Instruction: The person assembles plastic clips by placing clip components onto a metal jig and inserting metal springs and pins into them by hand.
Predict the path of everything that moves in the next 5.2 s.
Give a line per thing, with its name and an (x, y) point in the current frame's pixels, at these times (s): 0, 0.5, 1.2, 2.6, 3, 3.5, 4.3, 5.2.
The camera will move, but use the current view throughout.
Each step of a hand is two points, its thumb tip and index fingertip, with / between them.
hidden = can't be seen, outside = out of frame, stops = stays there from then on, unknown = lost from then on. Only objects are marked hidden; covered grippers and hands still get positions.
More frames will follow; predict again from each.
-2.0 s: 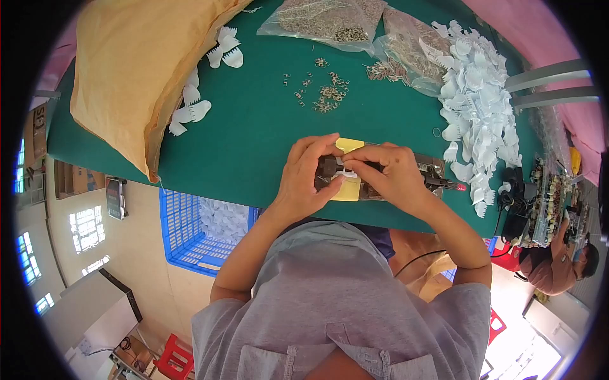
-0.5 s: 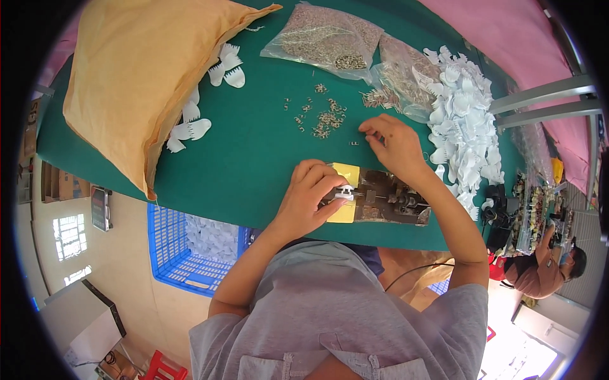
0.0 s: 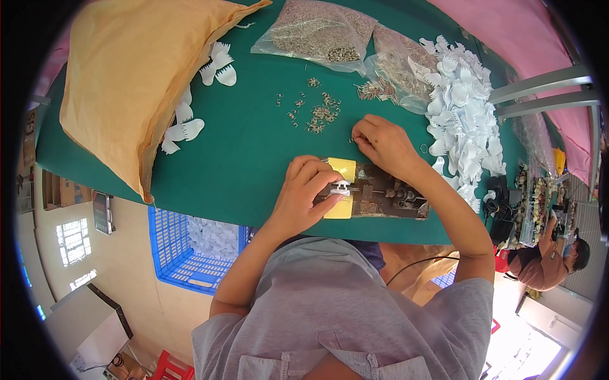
white plastic clip half: (341, 183) (341, 183) (342, 182) (336, 184) (339, 183) (357, 148) (337, 183) (335, 184)
left hand: (338, 197)/(337, 181) (338, 198)/(336, 182) (338, 197)/(337, 180) (340, 198)/(336, 180) (338, 198)/(336, 181) (339, 195)/(333, 159) (338, 197)/(334, 153) (333, 197)/(331, 159)
right hand: (359, 140)/(356, 133) (357, 145)/(357, 138) (360, 140)/(356, 134) (346, 190)/(346, 183) (347, 190)/(349, 183) (370, 154)/(373, 151) (348, 186)/(347, 182) (393, 115)/(390, 97)

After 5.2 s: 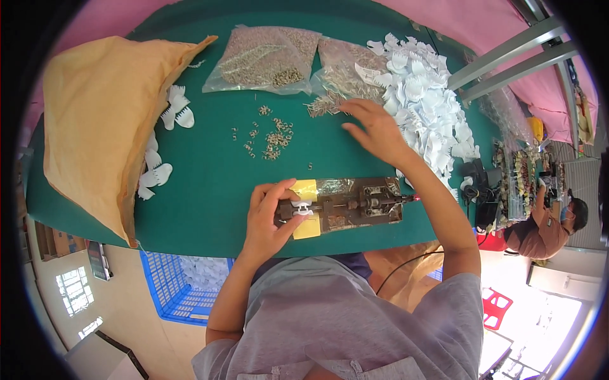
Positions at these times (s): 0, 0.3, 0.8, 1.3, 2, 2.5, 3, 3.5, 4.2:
small metal spring: (310, 166) (310, 166) (310, 166) (310, 166) (310, 166) (310, 166) (312, 163) (318, 154) hidden
right hand: (351, 125)/(345, 108) (326, 135)/(317, 110) (357, 137)/(359, 133) (353, 148)/(351, 149) (318, 209)/(319, 204) (335, 177)/(330, 164) (317, 164)/(319, 159) (328, 146)/(328, 142) (314, 203)/(313, 198)

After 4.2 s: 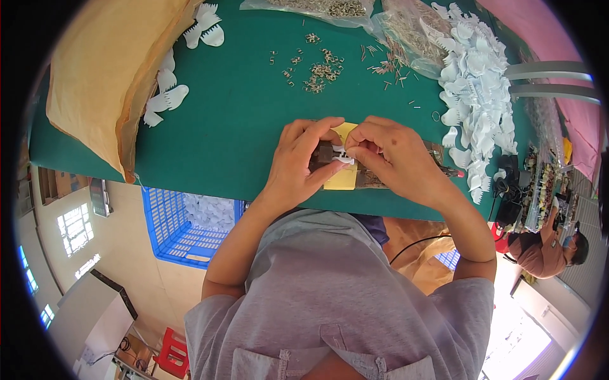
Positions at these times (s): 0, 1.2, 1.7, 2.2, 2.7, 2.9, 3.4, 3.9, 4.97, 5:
white plastic clip half: (344, 160) (343, 160) (338, 158) (337, 156) (335, 157) (264, 210) hidden hidden hidden hidden
white plastic clip half: (339, 148) (341, 148) (339, 149) (338, 150) (335, 151) (261, 204) hidden hidden hidden hidden
white plastic clip half: (177, 96) (177, 96) (177, 96) (177, 96) (177, 96) (177, 96) (181, 85) (340, 176) (340, 162) (341, 162)
white plastic clip half: hidden hidden hidden hidden hidden hidden hidden (449, 134) (343, 144) (342, 143)
red-tipped jig lever: (460, 174) (460, 174) (460, 174) (481, 182) (474, 176) (464, 175) (470, 176) (457, 174) stops
left hand: (341, 164)/(340, 121) (337, 163)/(336, 122) (341, 162)/(339, 150) (340, 161)/(338, 150) (342, 163)/(339, 150) (274, 216)/(261, 202) (181, 98)/(175, 95) (318, 177)/(330, 166) (333, 162)/(334, 111) (333, 162)/(332, 110)
right hand: (354, 153)/(353, 147) (348, 154)/(354, 137) (448, 152)/(451, 135) (494, 177)/(490, 171) (505, 159)/(499, 144) (501, 163)/(496, 151) (487, 164)/(481, 156) (445, 144)/(451, 127) (358, 148)/(352, 136) (359, 148)/(353, 137)

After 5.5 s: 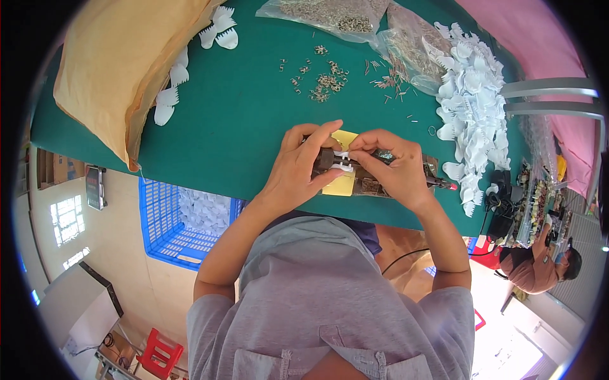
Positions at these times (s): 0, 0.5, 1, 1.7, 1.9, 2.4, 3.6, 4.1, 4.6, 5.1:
white plastic clip half: (342, 154) (341, 155) (341, 156) (341, 157) (341, 156) (343, 158) hidden (343, 155) (347, 158) (363, 146)
left hand: (336, 172)/(338, 122) (335, 173)/(338, 124) (335, 174)/(339, 125) (335, 174)/(337, 135) (336, 173)/(333, 144) (337, 174)/(337, 156) unknown
right hand: (353, 157)/(350, 152) (354, 155)/(354, 145) (353, 165)/(351, 154) (355, 145)/(355, 138) (341, 144)/(344, 138) (369, 153)/(363, 144) (349, 165)/(351, 161) (344, 164)/(344, 147) (357, 153)/(358, 143) (377, 149)/(381, 145)

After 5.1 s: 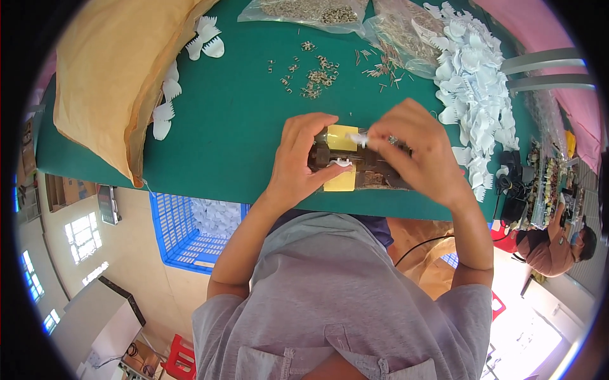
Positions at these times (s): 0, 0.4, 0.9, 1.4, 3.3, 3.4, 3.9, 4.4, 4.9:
white plastic clip half: (359, 139) (353, 154) (352, 146) (337, 152) stops
left hand: (343, 166)/(333, 120) (340, 167)/(333, 119) (344, 167)/(330, 117) (342, 168)/(339, 119) (343, 170)/(337, 151) (343, 170)/(337, 151) (343, 171)/(339, 151) (342, 170)/(338, 144) (339, 169)/(332, 150)
right hand: (374, 141)/(377, 136) (373, 163)/(377, 154) (372, 154)/(372, 142) (351, 157)/(353, 152) (352, 158)/(352, 156) (351, 158)/(351, 157) (353, 157)/(354, 154) (360, 152)/(358, 148) (353, 157)/(354, 152)

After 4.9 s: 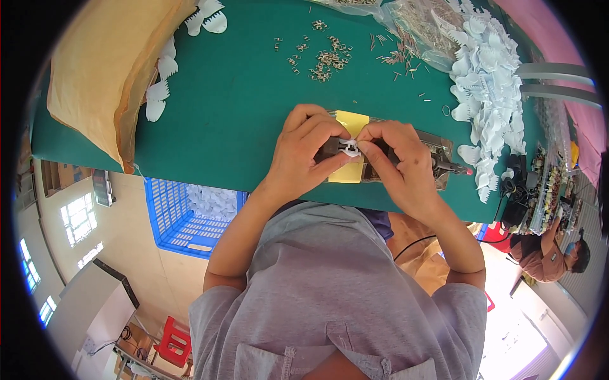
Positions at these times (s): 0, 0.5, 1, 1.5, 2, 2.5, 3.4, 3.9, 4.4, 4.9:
white plastic clip half: (350, 152) (352, 151) (351, 152) (354, 148) (345, 149) (348, 149) (347, 150) (344, 150) (345, 149) (311, 169)
white plastic clip half: (348, 142) (348, 141) (348, 142) (348, 137) (347, 140) (350, 139) (348, 140) (345, 141) (346, 142) (312, 159)
red-tipped jig lever: (466, 171) (466, 171) (466, 171) (466, 171) (466, 171) (466, 171) (466, 171) (463, 170) (484, 177) (479, 174)
left hand: (347, 159)/(341, 138) (349, 157)/(343, 137) (350, 159)/(342, 138) (353, 151)/(344, 135) (344, 152)/(340, 140) (347, 151)/(341, 137) (347, 153)/(345, 138) (345, 153)/(342, 141) (348, 156)/(344, 143) (322, 170)/(305, 156)
right hand: (364, 147)/(365, 143) (363, 146)/(364, 142) (361, 148)/(365, 147) (359, 147)/(363, 136) (439, 106)/(438, 101) (414, 112)/(417, 110) (401, 149)/(406, 138) (465, 184)/(470, 169) (503, 181)/(501, 171) (499, 160)/(490, 153)

